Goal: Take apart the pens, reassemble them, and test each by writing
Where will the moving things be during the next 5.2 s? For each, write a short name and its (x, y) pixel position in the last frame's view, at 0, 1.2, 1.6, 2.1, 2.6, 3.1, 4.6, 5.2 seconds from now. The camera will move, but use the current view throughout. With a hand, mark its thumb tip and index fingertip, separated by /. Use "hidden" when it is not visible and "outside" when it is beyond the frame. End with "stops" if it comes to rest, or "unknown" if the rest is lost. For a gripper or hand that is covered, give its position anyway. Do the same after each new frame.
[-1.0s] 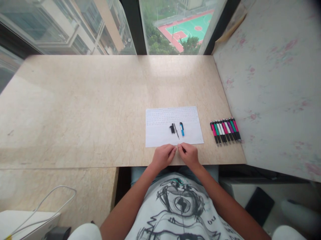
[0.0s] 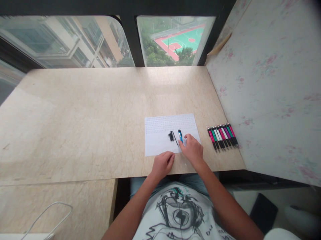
blue pen barrel: (181, 136) (166, 148) (164, 146) (165, 147) (164, 147) (163, 146) (160, 146) (159, 146)
left hand: (173, 157)/(175, 159) (169, 150)/(169, 152) (165, 148)/(166, 148) (167, 150)/(168, 149) (167, 150)/(167, 149) (165, 148)/(166, 147) (161, 148)/(162, 147) (161, 148)/(162, 147)
right hand: (180, 141)/(184, 139) (173, 152)/(172, 152) (183, 147)/(181, 145) (184, 144)/(182, 140) (179, 138)/(175, 135) (178, 137)/(176, 138) (177, 140)/(173, 136) (182, 143)/(179, 141)

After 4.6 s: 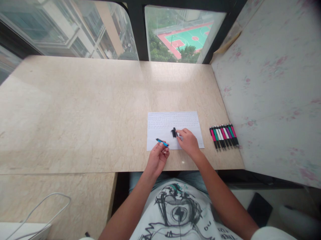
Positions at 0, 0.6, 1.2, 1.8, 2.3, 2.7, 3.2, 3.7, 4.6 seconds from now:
blue pen barrel: (162, 142) (162, 141) (156, 139) (156, 140) (161, 142) (162, 144) (157, 142) stops
thin ink refill: (177, 135) (179, 133) (178, 137) (171, 145) (173, 145) (171, 147) (165, 144) stops
left hand: (163, 144)/(164, 143) (164, 143)/(164, 143) (159, 141)/(158, 140) (159, 142)/(159, 142) (164, 144)/(165, 143) (165, 146)/(164, 144) (157, 142)/(158, 143) stops
right hand: (179, 137)/(175, 132) (184, 140)/(181, 137) (184, 143)/(181, 141) (181, 148)/(177, 149) (179, 146)/(175, 144) (176, 146)/(173, 146) (178, 137)/(173, 131) (181, 138)/(180, 139) (179, 138)/(178, 138)

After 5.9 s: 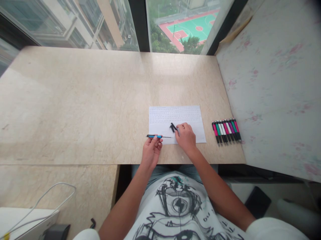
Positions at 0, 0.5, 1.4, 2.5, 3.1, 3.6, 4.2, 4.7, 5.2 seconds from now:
blue pen barrel: (154, 136) (151, 134) (154, 135) (161, 139) (160, 139) (161, 138) (161, 139) (155, 137) (151, 136)
black lower pen tube: (175, 127) (178, 131) (179, 135) (173, 141) (174, 141) (173, 141) (173, 141) (168, 139) (163, 137)
left hand: (157, 137)/(157, 136) (155, 136)/(154, 135) (158, 137)/(156, 136) (166, 141)/(165, 140) (165, 141)/(164, 139) (165, 140)/(164, 139) (165, 141)/(164, 139) (159, 139)/(158, 138) (154, 137)/(153, 137)
right hand: (177, 131)/(176, 129) (183, 134)/(181, 132) (186, 137)/(182, 137) (176, 141)/(175, 140) (179, 139)/(179, 148) (177, 142)/(177, 145) (177, 141)/(177, 148) (174, 132)/(175, 130) (179, 134)/(178, 134)

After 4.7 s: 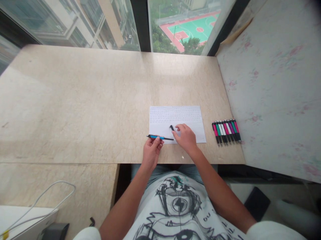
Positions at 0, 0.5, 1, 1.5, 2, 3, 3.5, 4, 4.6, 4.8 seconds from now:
blue pen barrel: (155, 137) (152, 135) (154, 135) (156, 137) (153, 137) (160, 138) (164, 139) (163, 140) (170, 136) (175, 137)
black rubber grip sleeve: (173, 129) (177, 131) (174, 137) (168, 137) (165, 137) (173, 138) (176, 140) (176, 140) (175, 148) (175, 150)
silver pen tip cone: (170, 127) (170, 127) (170, 127) (170, 127) (174, 129) (179, 138) (183, 141) (182, 140) (176, 155) (177, 154)
left hand: (160, 138)/(159, 138) (155, 136)/(154, 136) (158, 136)/(157, 136) (160, 137)/(159, 137) (156, 138)/(155, 137) (164, 138)/(163, 137) (168, 141)/(166, 139) (168, 141)/(166, 140) (174, 142)/(171, 142) (176, 144)/(174, 145)
right hand: (175, 132)/(175, 129) (180, 133)/(179, 133) (178, 139)/(176, 138) (176, 133)/(173, 132) (174, 131)/(172, 131) (180, 139)/(178, 138) (184, 136)/(181, 135) (182, 138)/(183, 148) (173, 149)/(170, 137) (175, 147)/(176, 129)

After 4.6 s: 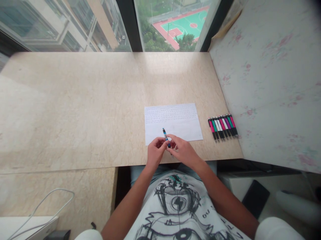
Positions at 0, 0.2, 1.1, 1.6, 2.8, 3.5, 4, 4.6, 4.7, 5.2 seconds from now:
blue pen barrel: (166, 136) (171, 137) (185, 128) (186, 128) (187, 127) (191, 127) (186, 129) (182, 124) stops
black rubber grip sleeve: (170, 148) (171, 149) (178, 140) (178, 139) (179, 139) (181, 137) (175, 123) stops
silver pen tip cone: (172, 155) (173, 153) (175, 145) (174, 144) (175, 144) (177, 142) hidden hidden hidden hidden
left hand: (169, 142)/(167, 141) (171, 144)/(170, 145) (166, 143)/(167, 145) (166, 144)/(168, 146) (165, 145)/(166, 147) stops
right hand: (169, 148)/(165, 137) (171, 147)/(171, 129) (181, 135)/(189, 123) (183, 135)/(191, 123) (183, 134)/(191, 123) (183, 130)/(186, 131) (173, 120)/(171, 122) (171, 119)/(172, 125) stops

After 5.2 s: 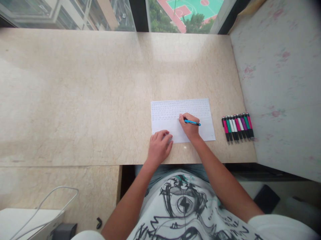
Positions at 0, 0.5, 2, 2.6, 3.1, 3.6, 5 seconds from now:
blue pen barrel: (193, 123) (193, 122) (205, 128) (199, 123) (204, 122) (216, 126) (223, 123)
black rubber grip sleeve: (183, 120) (184, 120) (189, 128) (188, 134) (201, 137) hidden hidden
silver pen tip cone: hidden hidden (182, 129) (183, 139) (201, 143) hidden hidden
right hand: (182, 115)/(183, 123) (183, 115)/(185, 123) (193, 128)/(199, 115) (192, 130)/(203, 116) (200, 131)/(202, 126) (219, 133)/(218, 132) (225, 132)/(225, 133)

